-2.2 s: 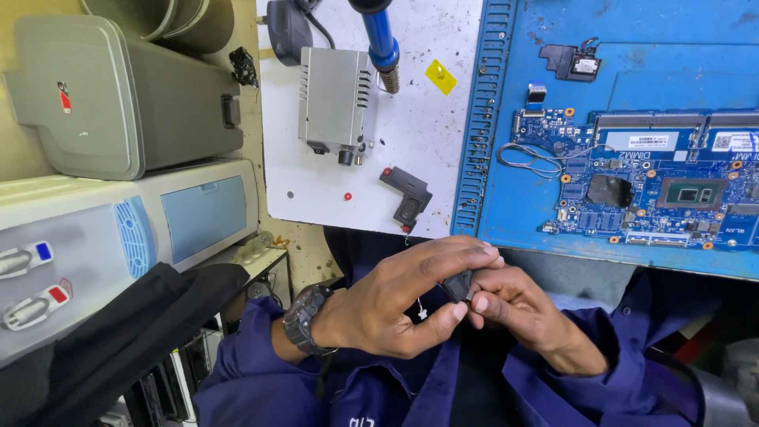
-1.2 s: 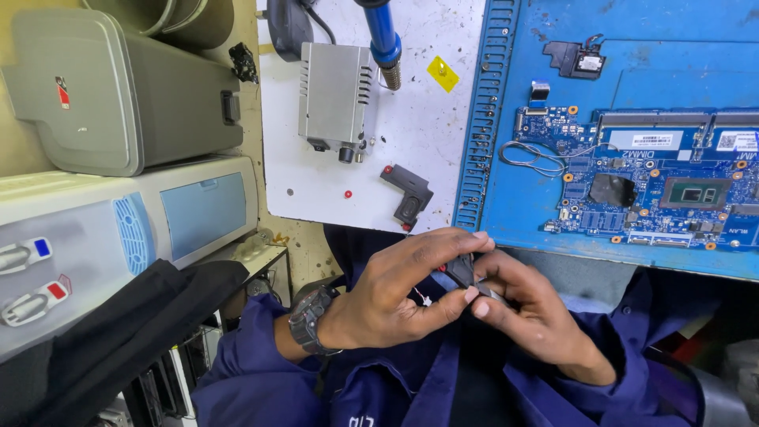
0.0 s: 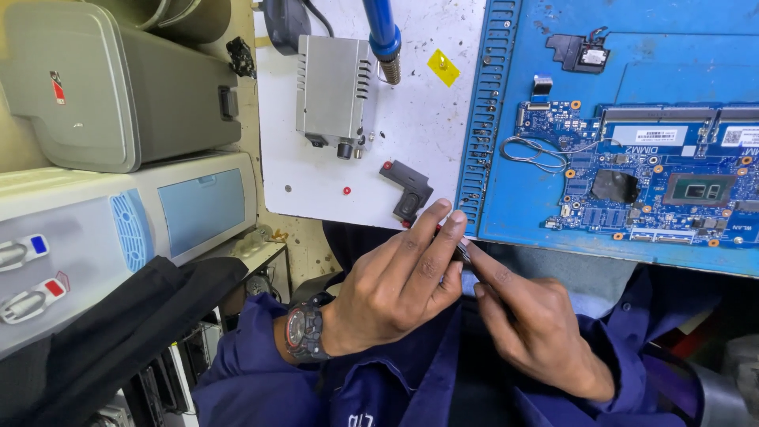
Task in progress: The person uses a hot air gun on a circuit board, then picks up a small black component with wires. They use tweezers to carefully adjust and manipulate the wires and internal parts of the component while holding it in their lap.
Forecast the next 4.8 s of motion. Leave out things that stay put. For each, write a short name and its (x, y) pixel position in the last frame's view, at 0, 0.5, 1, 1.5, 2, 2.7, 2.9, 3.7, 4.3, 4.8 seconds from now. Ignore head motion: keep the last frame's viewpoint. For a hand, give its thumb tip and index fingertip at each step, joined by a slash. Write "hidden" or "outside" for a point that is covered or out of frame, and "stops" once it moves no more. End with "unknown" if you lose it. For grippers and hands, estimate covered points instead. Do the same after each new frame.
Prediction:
small black speaker module with wires: (457, 247) (447, 242) (434, 237) (443, 244) (448, 246) (437, 241) (439, 242) (440, 247) (449, 261) (449, 266)
black tweezers: (477, 268) (477, 276) (493, 302) (488, 289) (482, 288) (477, 283) (477, 280) (470, 270) (480, 269) (474, 264)
small red rubber grommet: (438, 229) (440, 233) (428, 223) (440, 230) (444, 232) (427, 226) (433, 228) (434, 231) (440, 250) (442, 249)
left hand: (454, 253)/(458, 218) (444, 251)/(453, 239) (429, 250)/(437, 245) (446, 265)/(449, 260) (452, 260)/(453, 268) (435, 253)/(429, 252) (433, 251)/(435, 262) (444, 261)/(439, 267) (434, 257)/(456, 237) (434, 252)/(460, 244)
right hand: (483, 289)/(470, 245) (480, 290)/(466, 250) (493, 316)/(477, 271) (492, 305)/(479, 259) (488, 300)/(473, 258) (489, 305)/(477, 264) (488, 301)/(476, 259) (482, 291)/(473, 252) (489, 285)/(474, 272) (504, 268)/(483, 257)

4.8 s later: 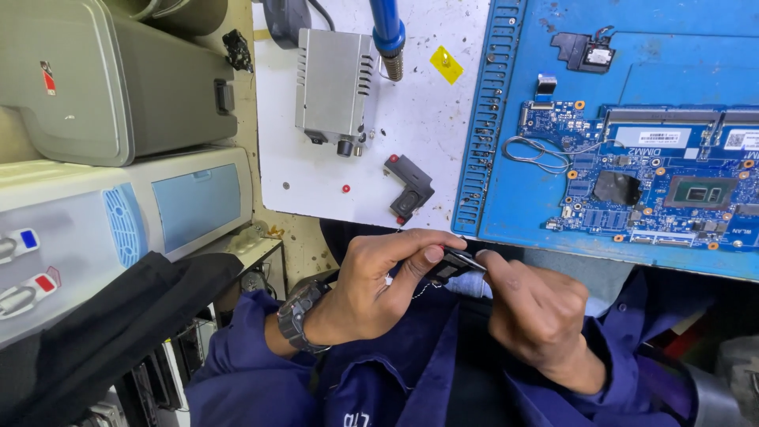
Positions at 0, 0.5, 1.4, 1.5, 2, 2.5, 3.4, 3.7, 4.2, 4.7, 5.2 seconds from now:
small black speaker module with wires: (449, 264) (466, 260) (483, 269) (490, 271) (551, 303) (567, 290) (508, 332) (469, 394) outside outside outside
black tweezers: (474, 263) (489, 272) (505, 284) (513, 287) (579, 319) (599, 309) (543, 327) (537, 403) outside outside outside
small red rubber grommet: (444, 248) hidden hidden hidden hidden (323, 189) (327, 176) stops
left hand: (435, 250)/(461, 242) (450, 261)/(450, 244) (437, 260)/(435, 244) (443, 253)/(440, 238) (488, 195)/(470, 181) (334, 201)/(334, 193) (493, 414)/(500, 331) (452, 419)/(468, 406) outside outside outside
right hand: (504, 268)/(483, 256) (503, 282)/(490, 259) (492, 282)/(491, 260) (496, 285)/(494, 263) (561, 318)/(560, 291) (575, 308)/(576, 279) (525, 323)/(527, 284) (507, 390)/(523, 350) outside outside outside

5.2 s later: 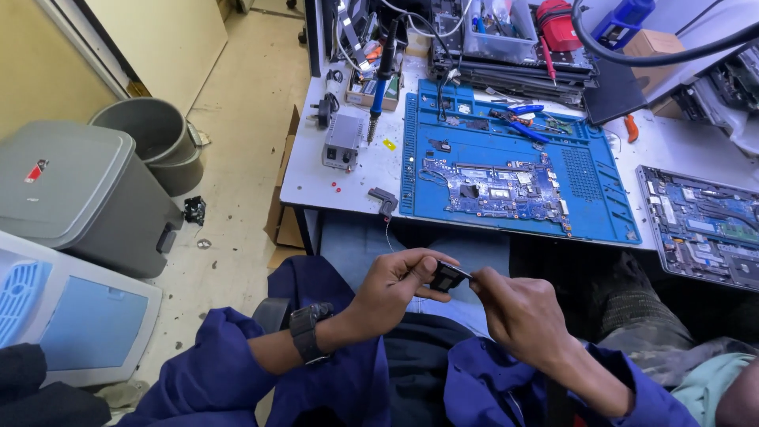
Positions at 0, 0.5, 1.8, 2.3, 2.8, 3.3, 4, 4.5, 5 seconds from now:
small black speaker module with wires: (446, 276) (444, 278) (443, 276) (436, 283) (446, 267) (450, 252) (446, 260) (448, 260) (448, 268)
black tweezers: (467, 275) (467, 280) (463, 278) (453, 284) (464, 275) (469, 263) (464, 271) (462, 272) (477, 278)
left hand: (437, 263)/(458, 266) (437, 263)/(458, 269) (439, 262)/(455, 262) (432, 268)/(443, 276) (442, 269)/(455, 240) (442, 266)/(455, 240) (457, 280)/(433, 255) (459, 279)/(434, 255) (447, 263)/(455, 253)
right hand: (478, 287)/(478, 290) (479, 287)/(478, 288) (473, 287)/(472, 298) (459, 291)/(473, 307) (472, 281)/(468, 293) (477, 267)/(466, 264) (470, 267)/(463, 284) (469, 267)/(461, 286) (481, 274)/(459, 260)

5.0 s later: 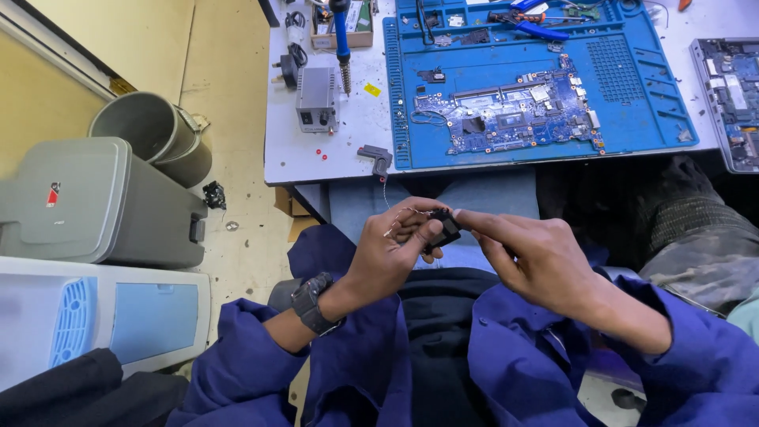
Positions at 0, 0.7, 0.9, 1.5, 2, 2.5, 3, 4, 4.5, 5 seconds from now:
small black speaker module with wires: (442, 228) (427, 218) (431, 221) (435, 225) (435, 225) (437, 228) (440, 225) (442, 232) (442, 228) (447, 222)
black tweezers: (477, 235) (473, 226) (472, 224) (473, 224) (473, 225) (471, 227) (467, 226) (468, 240) (538, 233) (502, 231)
left hand: (440, 223)/(449, 209) (419, 208)/(430, 193) (426, 215)/(428, 190) (434, 221)/(425, 200) (433, 222)/(422, 201) (435, 224)/(423, 206) (439, 227)/(426, 214) (442, 232)/(430, 217) (439, 227)/(446, 202) (438, 230)/(427, 204)
right hand: (481, 229)/(453, 218) (495, 236)/(450, 219) (493, 231)/(462, 213) (494, 229)/(472, 220) (491, 229)/(471, 221) (489, 229)/(467, 224) (492, 235)/(475, 221) (488, 248)/(474, 236) (525, 243)/(522, 257) (470, 250)/(470, 227)

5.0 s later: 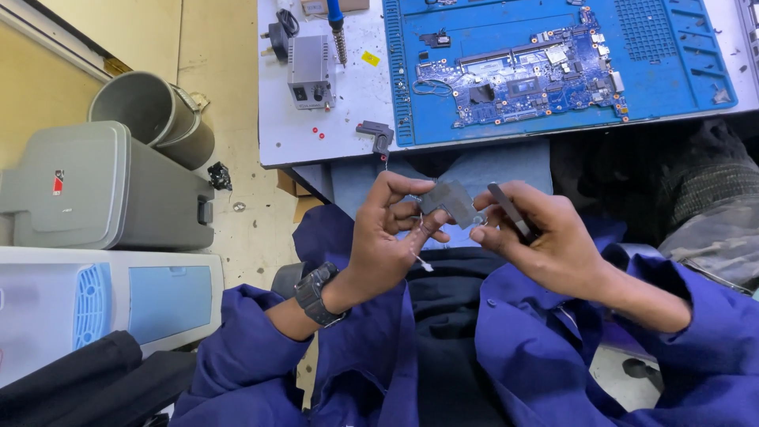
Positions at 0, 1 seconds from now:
small black speaker module with wires: (451, 203) (454, 224)
left hand: (441, 213)/(430, 184) (455, 226)/(458, 215)

